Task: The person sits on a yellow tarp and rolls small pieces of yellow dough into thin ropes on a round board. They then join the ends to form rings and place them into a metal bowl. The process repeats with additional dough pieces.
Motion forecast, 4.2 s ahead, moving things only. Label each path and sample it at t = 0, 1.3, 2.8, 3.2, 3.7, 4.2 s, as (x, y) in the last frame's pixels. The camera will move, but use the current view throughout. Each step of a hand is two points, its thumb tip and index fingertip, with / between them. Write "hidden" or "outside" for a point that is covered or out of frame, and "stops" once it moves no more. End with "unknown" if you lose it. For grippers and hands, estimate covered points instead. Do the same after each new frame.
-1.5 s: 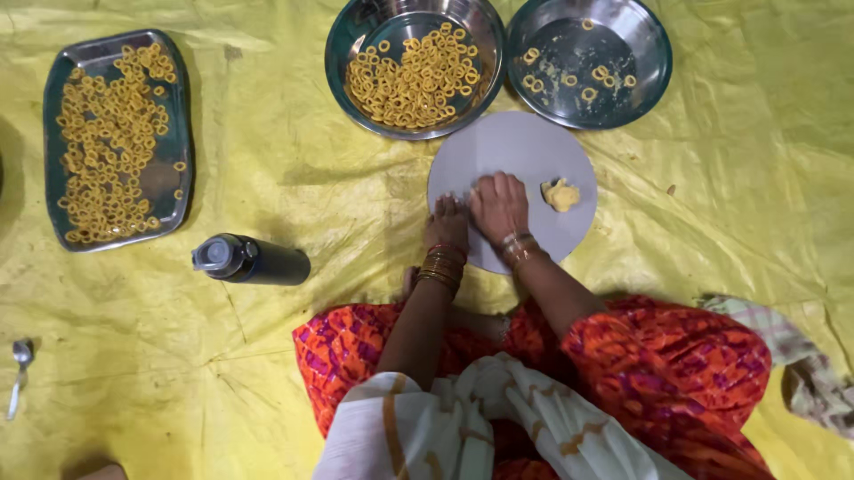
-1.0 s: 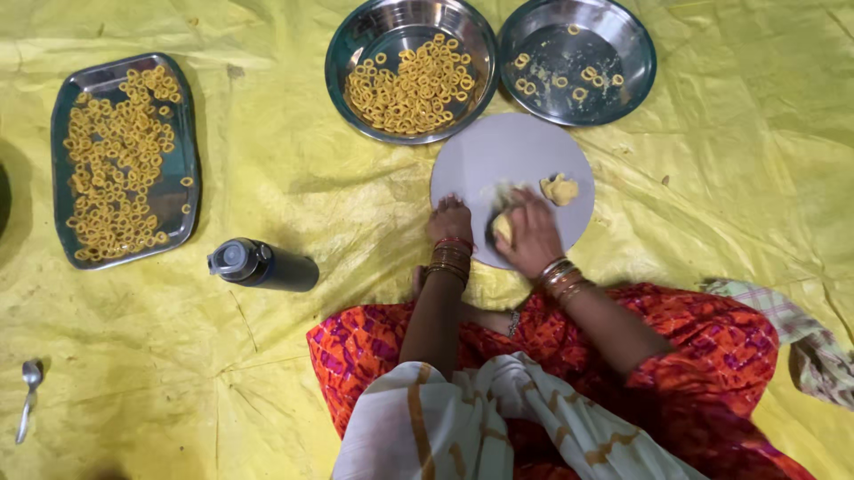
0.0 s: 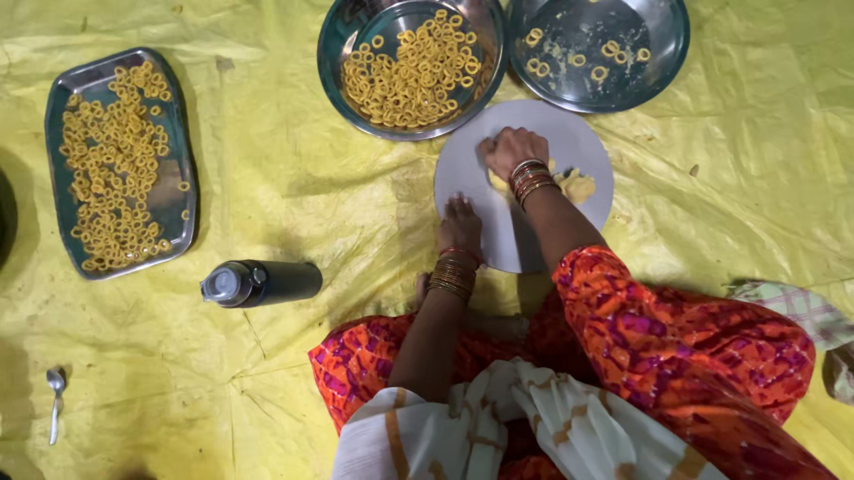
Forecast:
large yellow dough lump: (499, 177) (519, 128) stops
small yellow dough lump: (576, 187) hidden (541, 224) (561, 162) (532, 220) (515, 232)
left hand: (468, 216)/(463, 198) (486, 266)/(463, 197) (483, 266)/(459, 198) (479, 270)/(459, 200) (486, 266)/(464, 198) (504, 220)/(488, 194)
right hand: (484, 140)/(499, 153) (555, 138)/(575, 112) (488, 248)/(522, 210) (566, 118)/(623, 98) (476, 249)/(499, 203) (512, 243)/(510, 219)

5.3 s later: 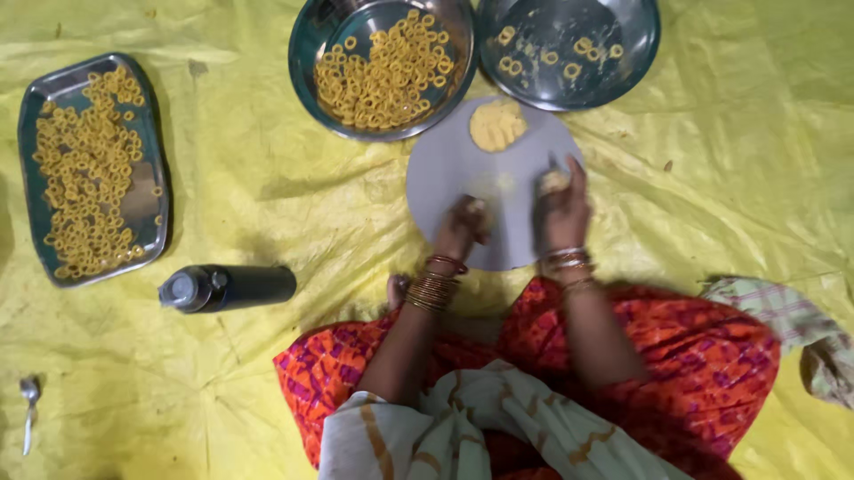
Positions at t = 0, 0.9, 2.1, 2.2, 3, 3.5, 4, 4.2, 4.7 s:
small yellow dough lump: (475, 207) (455, 130) stops
yellow dough rope: (554, 181) (479, 217) hidden hidden hidden hidden hidden hidden hidden
left hand: (481, 204)/(485, 214) (470, 147)/(444, 123) (521, 254)/(540, 209) (523, 236)/(536, 193) (521, 212)/(518, 166) (506, 226)/(495, 173) (524, 203)/(518, 156) (519, 212)/(504, 163) (527, 191)/(518, 145)
right hand: (557, 189)/(570, 161) (491, 221)/(487, 200) (531, 177)/(572, 156) (533, 176)/(573, 156) (533, 174)/(572, 159) (535, 174)/(573, 159) (536, 175)/(576, 159) stops

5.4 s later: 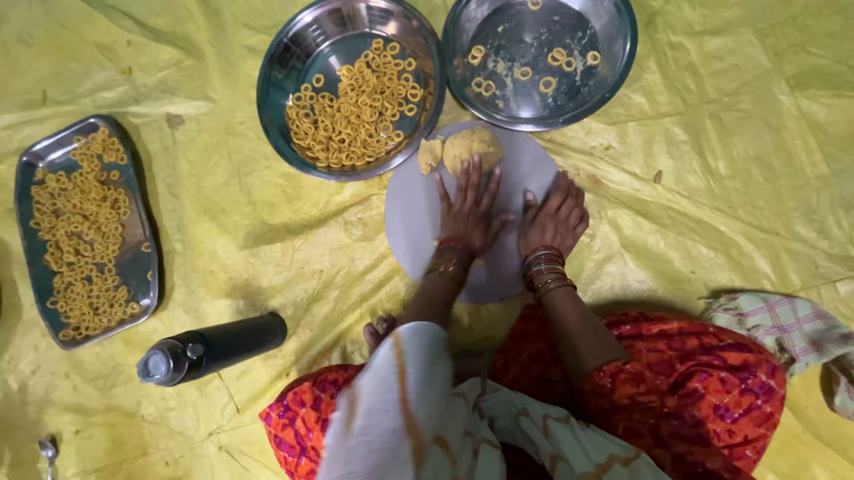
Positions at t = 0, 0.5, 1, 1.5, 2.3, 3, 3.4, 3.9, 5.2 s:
yellow dough rope: hidden hidden (481, 257) (462, 255) (448, 216) (492, 242) (465, 211) (465, 215) (498, 205)
left hand: (511, 220)/(496, 172) (502, 280)/(501, 229) (473, 191)/(441, 154) (422, 248)/(410, 219) (419, 242)/(417, 234) (423, 240)/(421, 229) (421, 237)/(417, 225) (419, 237)/(416, 221) (426, 235)/(419, 215)
right hand: (529, 196)/(567, 176) (531, 197)/(567, 179) (534, 201)/(574, 180) (472, 271)/(475, 242) (444, 212)/(490, 171) (496, 263)/(509, 240) (465, 205)/(504, 166) (464, 205)/(495, 162) (499, 201)/(548, 164)

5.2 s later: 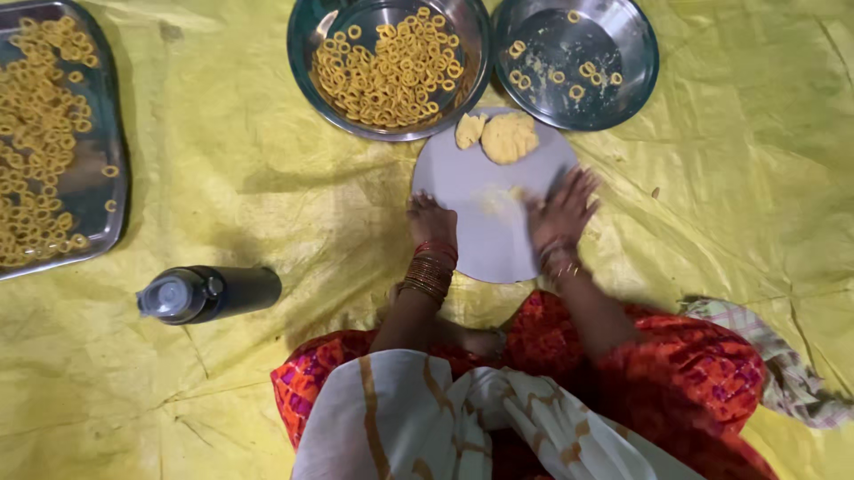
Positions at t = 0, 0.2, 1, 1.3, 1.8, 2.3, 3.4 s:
yellow dough rope: (523, 196) (518, 209) (512, 240) (517, 249) (534, 230) (522, 221) (513, 227)
short yellow dough strip: hidden hidden hidden hidden (490, 246) hidden (474, 141)
left hand: (436, 219)/(429, 199) (434, 216)/(428, 195) (484, 230)/(500, 203) (497, 245)/(501, 242) (487, 238)/(481, 241) (454, 139)/(448, 127) (430, 258)/(425, 204)
right hand: (527, 192)/(576, 166) (511, 216)/(558, 187) (528, 254)/(526, 240) (510, 255)/(511, 240) (531, 225)/(529, 213) (526, 221)/(521, 212) (522, 237)/(523, 217)

